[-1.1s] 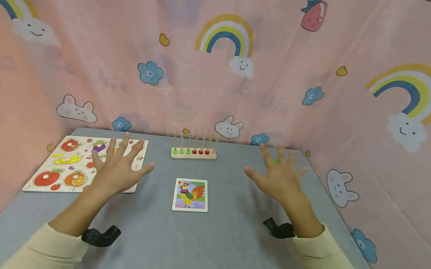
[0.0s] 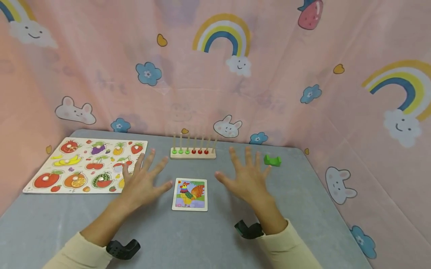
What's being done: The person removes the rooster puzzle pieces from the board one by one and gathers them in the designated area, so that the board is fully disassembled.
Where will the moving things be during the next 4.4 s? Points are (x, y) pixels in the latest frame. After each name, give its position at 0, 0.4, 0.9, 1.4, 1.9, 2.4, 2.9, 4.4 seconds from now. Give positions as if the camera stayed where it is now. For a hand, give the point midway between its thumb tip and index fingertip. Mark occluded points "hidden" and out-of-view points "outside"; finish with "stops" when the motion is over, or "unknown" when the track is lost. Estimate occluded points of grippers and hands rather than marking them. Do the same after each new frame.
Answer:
left hand: (177, 169) (185, 178) (191, 187) (193, 192) (193, 198) stops

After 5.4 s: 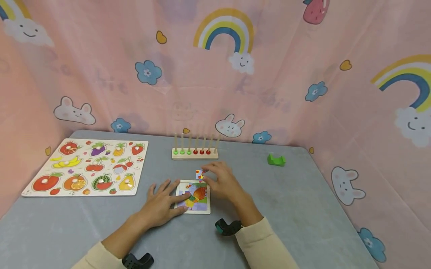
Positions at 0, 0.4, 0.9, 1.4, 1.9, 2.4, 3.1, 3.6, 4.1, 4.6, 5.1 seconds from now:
puzzle piece with rooster head: (200, 175) (217, 170) (234, 166) (238, 168) (236, 174) (236, 177) stops
right hand: (208, 173) (224, 168) (242, 165) (246, 167) (245, 173) (245, 175) (250, 166) (241, 163) (228, 164) (215, 166) (207, 170)

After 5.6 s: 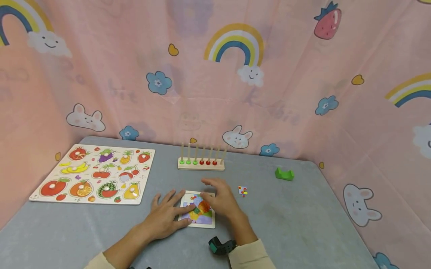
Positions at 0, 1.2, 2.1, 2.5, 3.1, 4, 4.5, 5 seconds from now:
light blue puzzle piece: (198, 198) (198, 198) (198, 198) (198, 198) (198, 198) (206, 189) (218, 187) (233, 187)
right hand: (208, 186) (204, 198) (204, 196) (205, 196) (204, 197) (212, 189) (225, 187) (240, 187)

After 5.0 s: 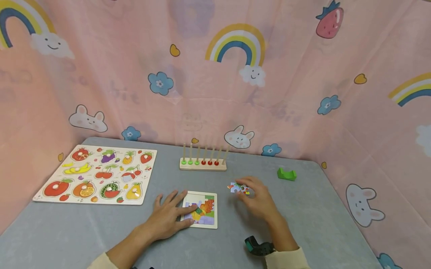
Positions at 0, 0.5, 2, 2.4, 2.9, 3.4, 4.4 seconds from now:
light blue puzzle piece: (235, 188) (244, 187) (263, 189) (262, 193) stops
right hand: (242, 187) (252, 187) (271, 188) (270, 191) (272, 190) (275, 182) (252, 175)

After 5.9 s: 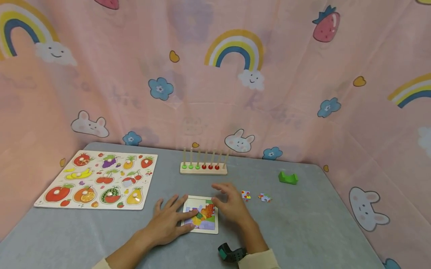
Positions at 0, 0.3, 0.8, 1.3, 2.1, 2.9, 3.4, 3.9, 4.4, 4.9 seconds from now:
right hand: (219, 191) (217, 194) (214, 201) (214, 203) (214, 203) (214, 204) (214, 204) (215, 203) stops

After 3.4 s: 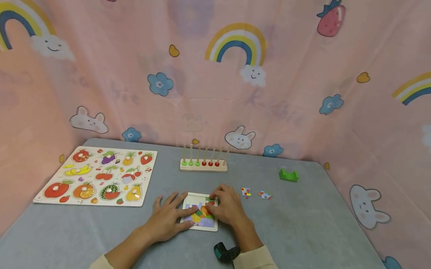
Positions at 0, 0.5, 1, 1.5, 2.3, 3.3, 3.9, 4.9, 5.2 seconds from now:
green and orange puzzle piece: (210, 200) (211, 200) (210, 202) (210, 202) (212, 201) (247, 189) (274, 189) (284, 193) (284, 195)
right hand: (214, 202) (215, 200) (217, 200) (217, 200) (217, 197) (252, 187) (278, 186) (288, 189) (288, 190)

